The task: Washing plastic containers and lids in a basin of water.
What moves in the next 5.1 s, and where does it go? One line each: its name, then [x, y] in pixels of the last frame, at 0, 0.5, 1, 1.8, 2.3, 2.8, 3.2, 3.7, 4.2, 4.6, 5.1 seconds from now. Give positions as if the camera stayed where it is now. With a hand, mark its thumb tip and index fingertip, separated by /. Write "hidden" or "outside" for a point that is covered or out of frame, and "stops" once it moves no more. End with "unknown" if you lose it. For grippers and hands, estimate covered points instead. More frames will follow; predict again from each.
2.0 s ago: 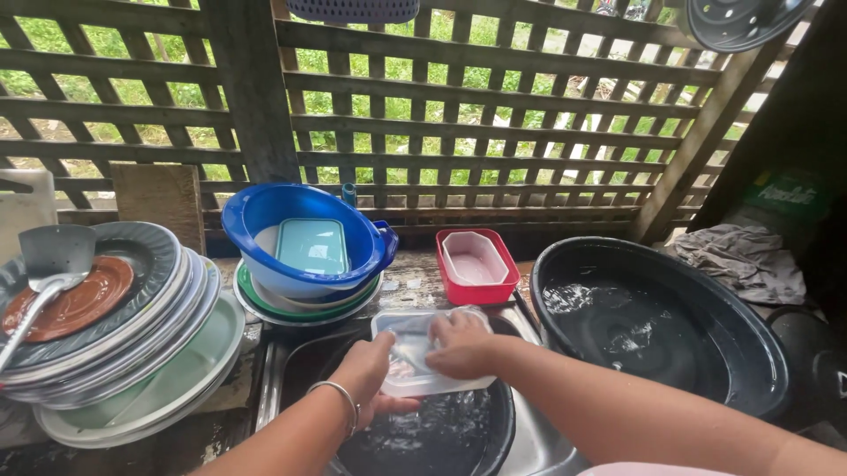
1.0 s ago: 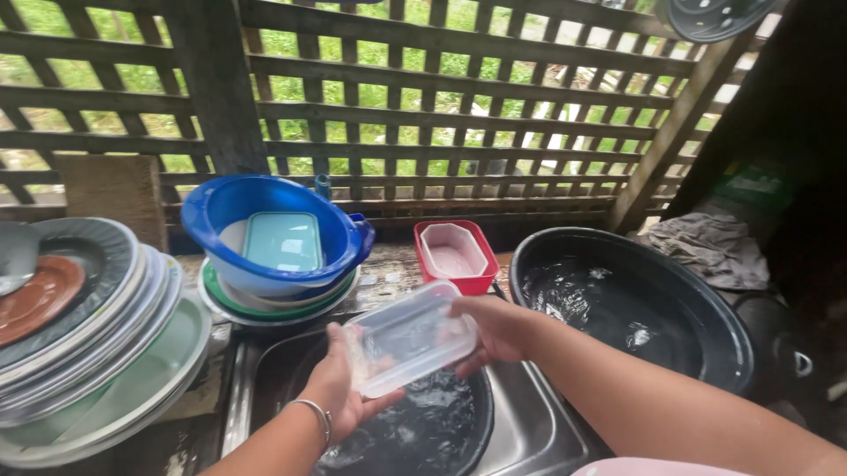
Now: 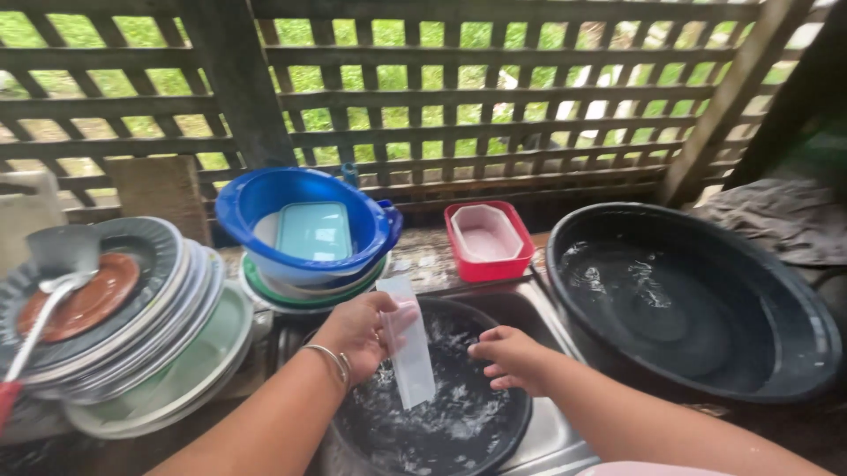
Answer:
clear rectangular plastic container: [406, 341] [387, 368] [422, 358] [425, 319] [395, 363] [392, 389] [445, 368] [456, 361] [432, 366] [456, 343] [474, 292]
left hand: [392, 305]/[398, 298] [380, 340]/[388, 337] [402, 311]/[418, 309] [393, 256]/[405, 296] [399, 311]/[409, 329] [386, 348]/[395, 351] [436, 348]/[431, 355] [401, 377]/[384, 362] [392, 369]/[379, 333] [410, 376]/[418, 347] [428, 340]/[428, 351]
right hand: [472, 349]/[480, 342] [486, 355]/[480, 360] [417, 324]/[407, 311] [451, 280]/[414, 294] [453, 346]/[453, 360] [444, 320]/[424, 322] [446, 314]/[436, 327] [460, 364]/[468, 318] [470, 367]/[469, 350] [507, 308]/[506, 307] [496, 330]/[482, 282]

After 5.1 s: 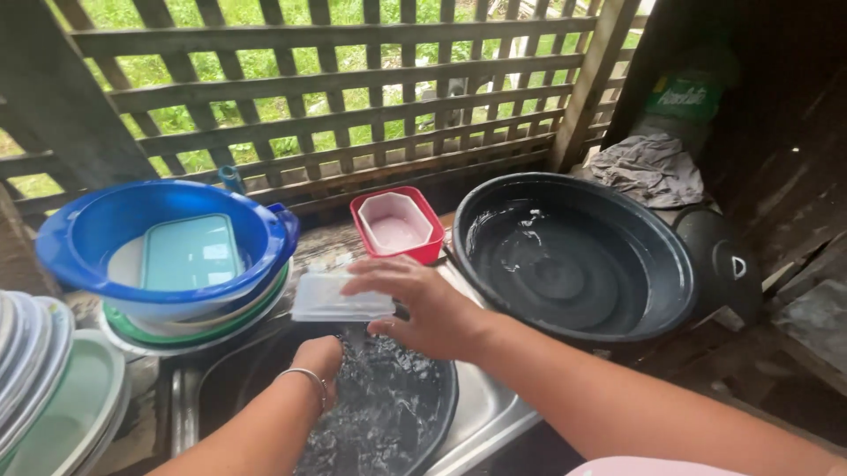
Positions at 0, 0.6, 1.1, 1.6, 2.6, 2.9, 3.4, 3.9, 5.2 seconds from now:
clear rectangular plastic container: [344, 297] [594, 211] [552, 256] [558, 243] [554, 237] [552, 237] [551, 228] [542, 229] [553, 238]
left hand: [332, 348]/[336, 358] [517, 226]/[497, 216] [536, 249]/[518, 257] [527, 248]/[519, 253] [523, 258]/[512, 250] [524, 257]/[511, 247] [552, 234]/[539, 246] [535, 246]/[526, 247] [522, 249]/[522, 259]
right hand: [376, 332]/[349, 286] [612, 227]/[620, 202] [594, 264]/[600, 230] [547, 292]/[527, 261] [572, 289]/[544, 266] [552, 297]/[531, 278] [549, 258]/[536, 256] [580, 295]/[542, 274] [571, 296]/[542, 276]

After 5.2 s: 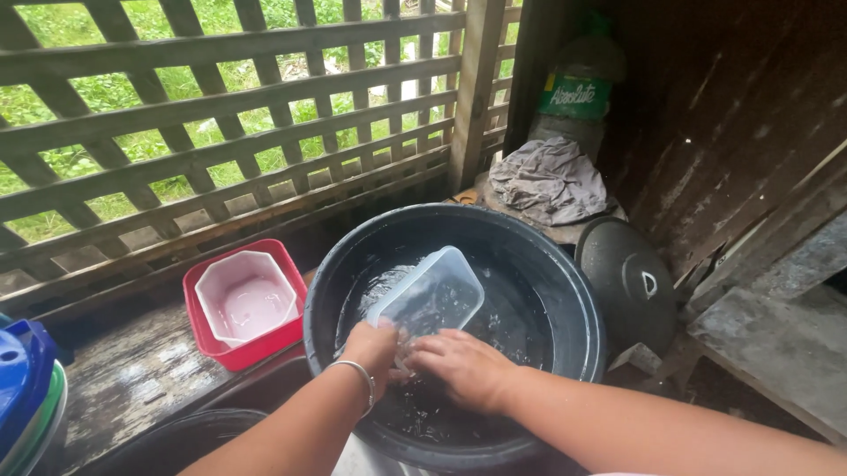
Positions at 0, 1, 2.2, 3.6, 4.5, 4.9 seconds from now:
clear rectangular plastic container: [426, 301] [433, 325] [416, 297] [397, 308] [431, 336] [427, 334]
left hand: [391, 319]/[397, 327] [424, 324]/[401, 313] [375, 316]/[372, 316] [364, 269]/[374, 270] [361, 283]/[381, 306] [381, 325]/[381, 325]
right hand: [450, 382]/[411, 361] [444, 366]/[442, 340] [453, 355]/[424, 336] [453, 257]/[439, 253] [460, 289]/[456, 314] [468, 338]/[468, 340]

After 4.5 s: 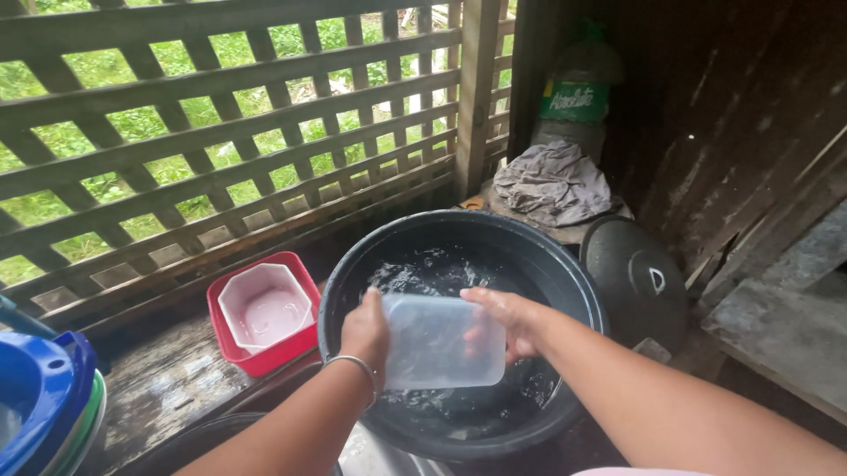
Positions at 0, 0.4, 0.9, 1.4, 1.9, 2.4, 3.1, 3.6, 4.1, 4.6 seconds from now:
clear rectangular plastic container: [439, 341] [435, 339] [437, 318] [433, 321] [433, 310] [432, 304] [441, 319] [460, 356] [456, 361] [449, 346]
left hand: [371, 290]/[390, 312] [391, 331]/[391, 331] [397, 314]/[419, 330] [404, 341]/[399, 334] [400, 326]/[408, 329] [417, 323]/[403, 325] [416, 317]/[396, 305] [420, 315]/[425, 337] [419, 314]/[426, 335] [431, 331]/[427, 335]
right hand: [467, 294]/[464, 319] [475, 341]/[475, 344] [402, 379]/[395, 371] [456, 396]/[446, 349] [422, 387]/[412, 372] [437, 357]/[426, 347] [406, 366]/[398, 361] [448, 369]/[444, 346] [452, 378]/[451, 349] [462, 365]/[463, 323]

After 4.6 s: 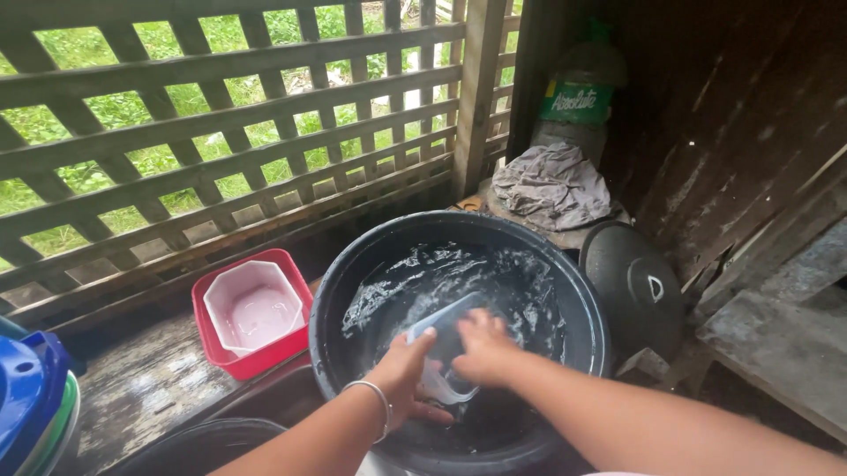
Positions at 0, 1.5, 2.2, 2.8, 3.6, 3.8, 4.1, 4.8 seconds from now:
clear rectangular plastic container: [447, 346] [450, 346] [467, 248] [417, 331] [414, 242] [330, 236] [202, 269] [206, 311]
left hand: [430, 331]/[425, 335] [401, 337]/[406, 352] [396, 308]/[390, 315] [382, 329]/[376, 304] [374, 288]/[364, 267] [304, 291]/[303, 276] [133, 371]/[129, 354] outside
right hand: [460, 365]/[461, 323] [499, 326]/[492, 321] [520, 246]/[505, 220] [464, 332]/[449, 350] [432, 284]/[415, 223] [371, 237]/[381, 208] [275, 243]/[280, 272] [231, 332]/[263, 300]

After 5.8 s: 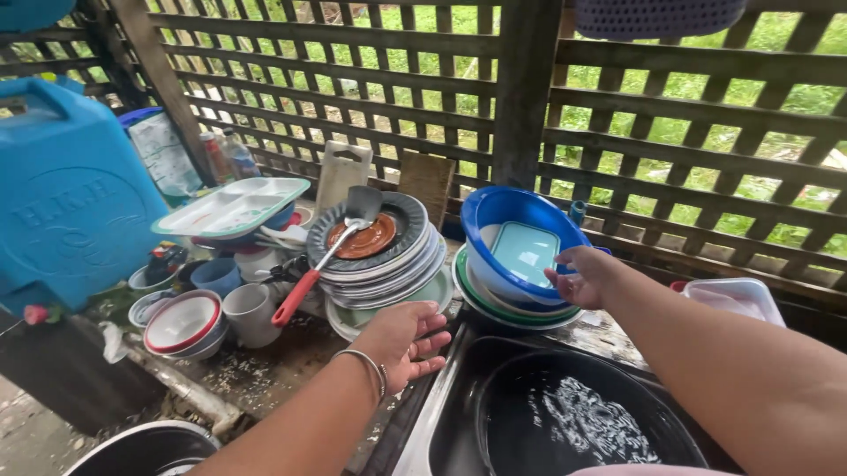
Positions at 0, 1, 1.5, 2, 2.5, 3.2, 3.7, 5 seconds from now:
light teal rectangular lid: [524, 254] [539, 325] [531, 409] [522, 420] [573, 432] [570, 425] [562, 457] [571, 437]
left hand: [434, 306]/[437, 310] [523, 322]/[527, 325] [535, 393]/[538, 390] [515, 374]/[536, 390] [561, 368]/[585, 395] [543, 363]/[577, 380] [541, 405]/[550, 420] [540, 387]/[552, 421]
right hand: [558, 258]/[560, 266] [570, 363]/[579, 370] [625, 453]/[618, 459] [579, 396]/[563, 388] [588, 400]/[594, 372] [553, 394]/[561, 378] [605, 422]/[611, 443] [626, 400]/[629, 421]

